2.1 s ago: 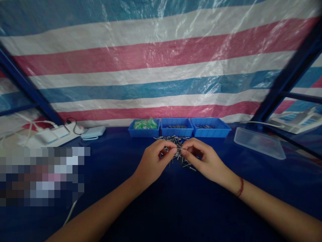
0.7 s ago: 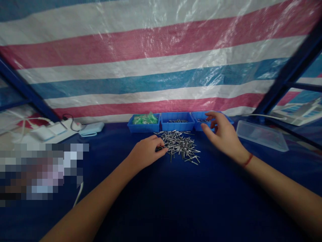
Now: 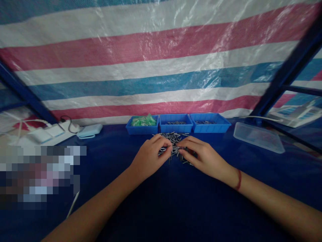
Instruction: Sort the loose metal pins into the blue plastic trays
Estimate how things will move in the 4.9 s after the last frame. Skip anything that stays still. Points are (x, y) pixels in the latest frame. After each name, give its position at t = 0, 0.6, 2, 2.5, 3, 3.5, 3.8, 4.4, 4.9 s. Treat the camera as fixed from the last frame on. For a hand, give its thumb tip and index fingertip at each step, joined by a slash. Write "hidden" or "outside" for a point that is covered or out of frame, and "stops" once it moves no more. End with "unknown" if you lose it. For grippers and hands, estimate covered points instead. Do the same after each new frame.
small metal pin: hidden hidden hidden hidden hidden (177, 148) (178, 150) (178, 145) (181, 142)
left hand: (169, 148)/(171, 150) (177, 150)/(177, 152) (167, 139)/(167, 134) (160, 149)/(160, 149) (165, 151)/(165, 154) (177, 151)/(178, 144) (176, 149)/(178, 146) (172, 145)/(175, 144) (172, 146)/(175, 142)
right hand: (182, 151)/(175, 149) (178, 155)/(179, 162) (205, 122)/(208, 121) (185, 143)/(182, 140) (181, 148)/(179, 148) (179, 153)/(174, 154) (180, 154)/(172, 154) (182, 149)/(178, 150) (188, 143)/(187, 147)

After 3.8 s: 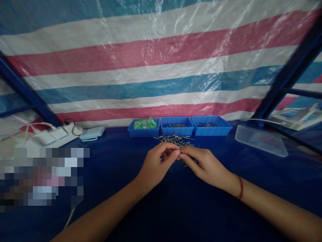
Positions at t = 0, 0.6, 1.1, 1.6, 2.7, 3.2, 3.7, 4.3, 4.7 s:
small metal pin: (179, 153) (179, 148) (182, 146) hidden hidden hidden hidden hidden hidden
left hand: (177, 152)/(179, 149) (173, 148)/(176, 147) (173, 149)/(176, 145) (164, 150)/(168, 149) (177, 153)/(179, 156) (180, 156)/(181, 155) (177, 152)/(175, 151) (177, 156)/(180, 155) (175, 160)/(182, 155)
right hand: (181, 157)/(173, 157) (183, 152)/(179, 152) (189, 146)/(188, 150) (211, 124)/(210, 120) (182, 152)/(180, 152) (183, 152)/(181, 152) (181, 154)/(178, 158) (218, 123)/(216, 122) (195, 137)/(191, 136)

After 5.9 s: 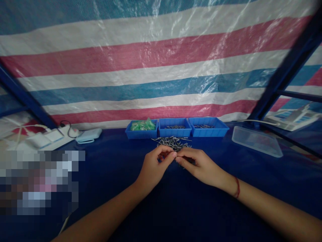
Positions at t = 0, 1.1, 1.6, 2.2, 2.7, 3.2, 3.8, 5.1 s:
small metal pin: (176, 156) (186, 141) hidden hidden hidden hidden hidden hidden
left hand: (174, 153)/(174, 154) (172, 153)/(171, 146) (170, 165)/(166, 165) (172, 156)/(174, 157) (175, 154)/(177, 154) (174, 155)/(177, 155) (171, 150)/(174, 151) (172, 158)/(171, 159)
right hand: (177, 158)/(178, 166) (190, 141)/(188, 142) (205, 127)/(203, 123) (179, 158)/(175, 160) (177, 160)/(175, 164) (178, 161)/(176, 165) (184, 154)/(181, 158) (183, 153)/(181, 156)

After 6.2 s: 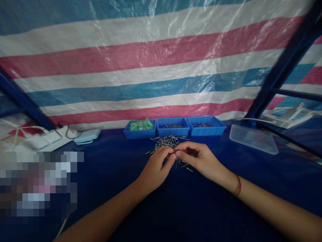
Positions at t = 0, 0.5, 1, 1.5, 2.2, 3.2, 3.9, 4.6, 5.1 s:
small metal pin: (175, 152) (172, 152) (175, 153) (202, 127) hidden hidden hidden hidden hidden
left hand: (175, 155)/(178, 157) (173, 154)/(175, 154) (173, 153)/(174, 153) (175, 157)/(177, 151) (168, 159)/(166, 161) (172, 154)/(170, 147) (173, 152)/(174, 154) (172, 153)/(174, 153) (172, 151)/(175, 149)
right hand: (176, 153)/(173, 151) (177, 151)/(173, 151) (175, 155)/(172, 160) (205, 123)/(202, 130) (182, 147)/(187, 157) (177, 151)/(176, 155) (174, 157)/(174, 166) (179, 151)/(179, 152) (183, 147)/(180, 148)

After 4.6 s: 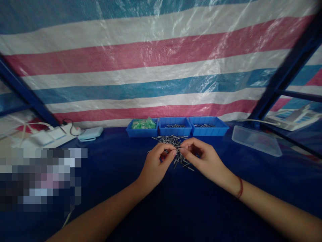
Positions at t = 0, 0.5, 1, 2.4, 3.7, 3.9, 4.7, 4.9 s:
left hand: (174, 152)/(176, 152) (174, 150)/(177, 148) (176, 163)/(174, 161) (176, 152)/(178, 152) (168, 155)/(172, 154) (171, 158)/(174, 158) (174, 150)/(175, 149) (173, 150)/(174, 151)
right hand: (181, 150)/(182, 150) (185, 146)/(182, 147) (210, 121)/(207, 122) (181, 150)/(180, 150) (201, 129)/(201, 134) (192, 138)/(191, 143) (177, 155)/(179, 164) (177, 157)/(177, 163)

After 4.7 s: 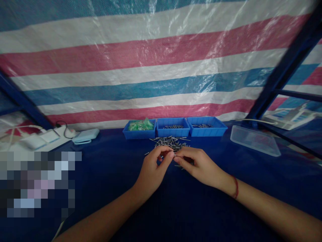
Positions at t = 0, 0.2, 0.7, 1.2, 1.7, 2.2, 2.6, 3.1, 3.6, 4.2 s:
small metal pin: (174, 156) (173, 156) (175, 155) (175, 149) (175, 151) hidden hidden hidden hidden hidden
left hand: (172, 153)/(173, 152) (171, 153)/(172, 153) (171, 153)/(172, 153) (168, 151)/(170, 149) (170, 152)/(173, 155) (167, 148)/(168, 142) (151, 150)/(151, 151) (151, 154)/(153, 154) (151, 155)/(152, 157) (149, 154)/(151, 158)
right hand: (175, 158)/(178, 167) (175, 159)/(175, 166) (176, 158)/(176, 164) (179, 151)/(176, 150) (181, 156)/(175, 153) (207, 122)/(207, 122) (201, 130)/(197, 130) (186, 144)/(183, 145) stops

